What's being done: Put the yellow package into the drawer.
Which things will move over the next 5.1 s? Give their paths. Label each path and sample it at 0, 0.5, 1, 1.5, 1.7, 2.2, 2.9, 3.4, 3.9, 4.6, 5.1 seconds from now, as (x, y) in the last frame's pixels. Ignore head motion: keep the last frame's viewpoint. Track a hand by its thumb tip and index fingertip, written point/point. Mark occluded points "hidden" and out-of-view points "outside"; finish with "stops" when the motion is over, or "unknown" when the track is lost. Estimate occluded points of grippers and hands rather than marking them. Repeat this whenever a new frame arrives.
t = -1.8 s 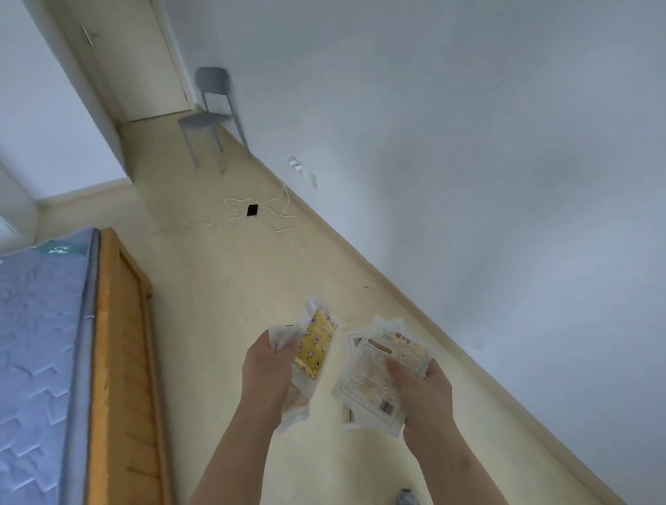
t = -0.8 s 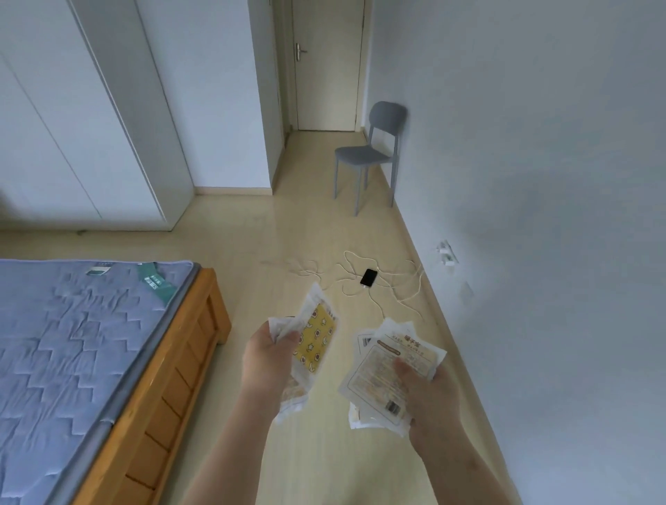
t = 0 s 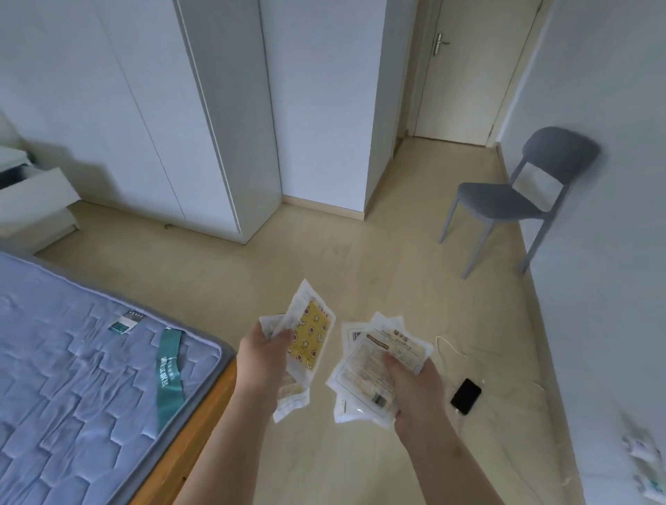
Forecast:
small bunch of yellow packets: (301, 346) (256, 189) (223, 143) (118, 146) (87, 139) (9, 120) outside outside outside outside outside
fanned bunch of yellow packets with printed backs: (377, 369) (302, 210) (262, 157) (157, 154) (121, 150) (42, 135) outside outside outside (24, 191) (15, 186)
left hand: (288, 325)/(290, 321) (252, 198)/(254, 196) (216, 155)/(217, 152) (109, 154)/(110, 155) (78, 148)/(81, 149) (4, 130)/(4, 126) outside outside outside outside outside
right hand: (380, 354)/(386, 341) (302, 203)/(307, 198) (262, 152)/(264, 148) (153, 148)/(155, 147) (118, 144)/(119, 143) (40, 131)/(38, 129) outside outside outside (18, 189)/(25, 192) (13, 186)/(14, 184)

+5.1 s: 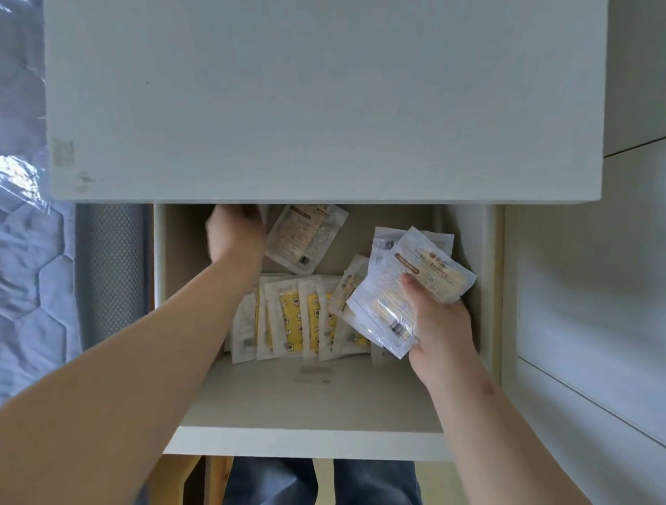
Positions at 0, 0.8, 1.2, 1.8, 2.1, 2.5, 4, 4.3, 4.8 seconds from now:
small bunch of yellow packets: (257, 217) (268, 220) (290, 227) (276, 231) (244, 233) (244, 233) (244, 233) (244, 233) (250, 227)
fanned bunch of yellow packets with printed backs: (401, 292) (396, 305) (399, 295) (375, 258) (359, 252) (359, 247) (340, 227) (335, 231) (305, 232)
left hand: (249, 204)/(255, 210) (297, 252)/(299, 228) (277, 224)/(273, 233) (294, 240)/(285, 190) (273, 207)/(324, 221) (308, 205)/(295, 194) (321, 235)/(325, 178) (305, 238)/(317, 185) (262, 236)/(287, 175)
right hand: (400, 273)/(414, 266) (397, 285)/(406, 273) (395, 276)/(405, 264) (388, 241)/(383, 222) (377, 238)/(367, 222) (371, 242)/(379, 234) (344, 235)/(364, 182) (344, 246)/(355, 195) (307, 248)/(318, 195)

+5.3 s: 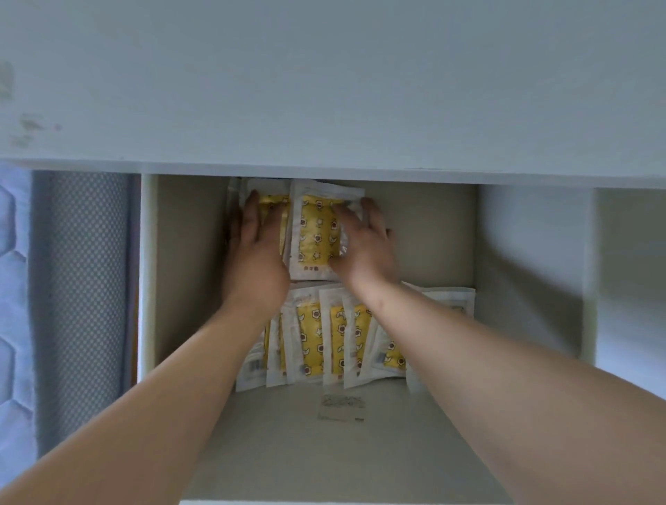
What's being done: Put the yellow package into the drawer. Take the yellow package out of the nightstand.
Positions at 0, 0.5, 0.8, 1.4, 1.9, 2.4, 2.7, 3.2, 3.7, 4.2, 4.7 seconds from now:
small bunch of yellow packets: (262, 219) (254, 220) (258, 219) (249, 229) (249, 229) (249, 229) (249, 229) (249, 229) hidden hidden hidden
fanned bunch of yellow packets with printed backs: (321, 229) (308, 232) (321, 230) (321, 254) (321, 254) (321, 254) (321, 254) (321, 254) hidden hidden hidden
left hand: (266, 255)/(276, 191) (258, 252)/(264, 195) (278, 251)/(288, 197) (299, 292)/(299, 230) unknown
right hand: (341, 252)/(334, 198) (334, 257)/(323, 199) (339, 257)/(333, 200) (351, 314)/(370, 249) unknown

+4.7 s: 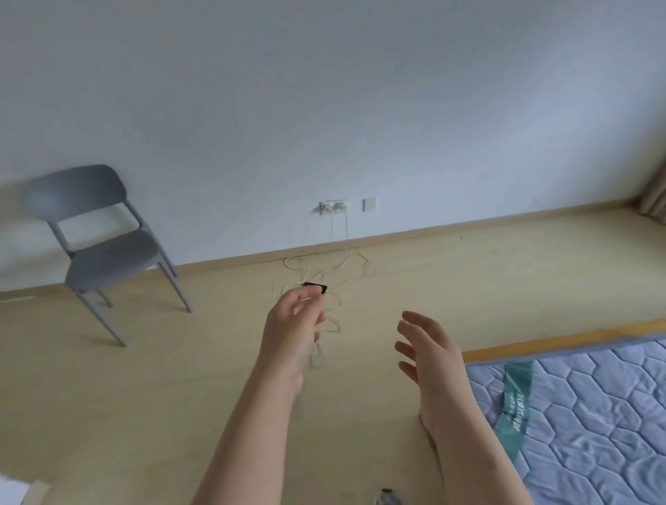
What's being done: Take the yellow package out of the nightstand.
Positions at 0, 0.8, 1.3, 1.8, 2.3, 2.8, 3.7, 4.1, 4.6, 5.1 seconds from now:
left hand: (317, 296)/(323, 293) (423, 129)/(426, 126) (534, 114)/(538, 113) (629, 99)/(634, 97) outside outside outside outside unknown
right hand: (397, 324)/(394, 310) (455, 138)/(455, 135) (570, 124)/(571, 120) (663, 112)/(662, 109) outside outside outside outside outside unknown

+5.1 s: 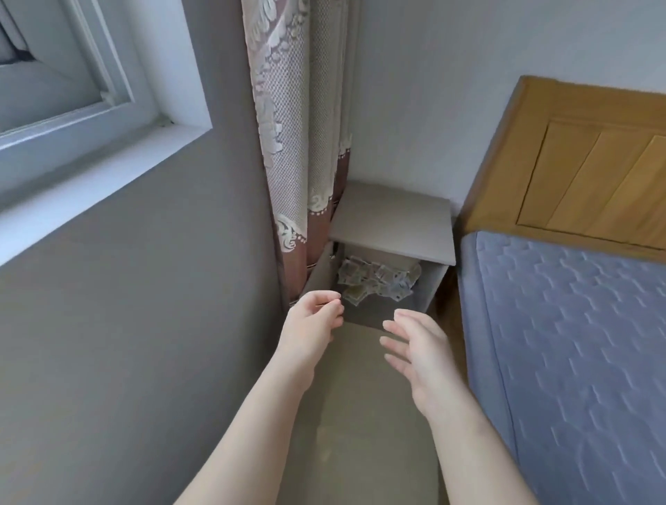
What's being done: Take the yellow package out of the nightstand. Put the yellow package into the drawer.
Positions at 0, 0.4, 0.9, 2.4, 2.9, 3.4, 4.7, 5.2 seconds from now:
stack of yellow cartoon-print packets: hidden hidden hidden (363, 291) (365, 305) (370, 306) (361, 271) (364, 200)
left hand: (338, 297)/(345, 294) (363, 228)/(368, 225) (360, 259)/(362, 256) (363, 301)/(355, 288) (359, 330)/(355, 313) (367, 316)/(366, 298) (347, 274)/(344, 278) (348, 205)/(353, 195)
right hand: (396, 312)/(391, 308) (391, 240)/(389, 236) (387, 259)/(386, 258) (369, 296)/(376, 284) (369, 326)/(364, 306) (367, 318)/(369, 305) (365, 272)/(363, 267) (361, 201)/(359, 196)

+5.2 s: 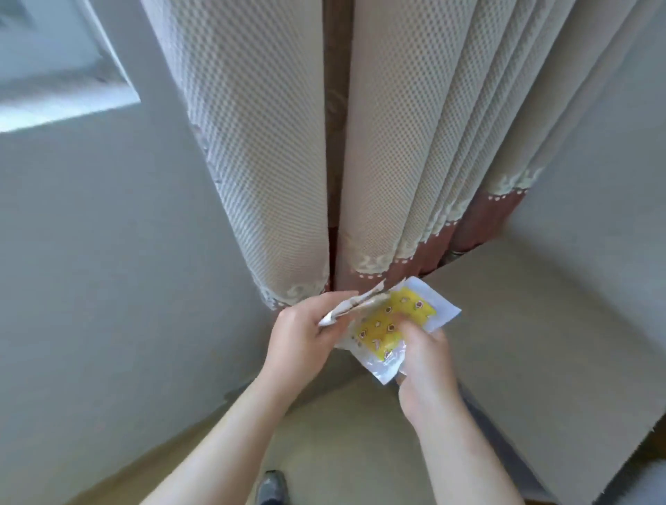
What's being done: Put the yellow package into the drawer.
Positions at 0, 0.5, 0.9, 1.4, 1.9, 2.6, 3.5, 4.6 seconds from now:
stack of yellow cartoon-print packets: (387, 323) outside hidden hidden hidden hidden hidden hidden
left hand: (347, 314)/(364, 303) outside unknown
right hand: (389, 316)/(384, 308) outside unknown

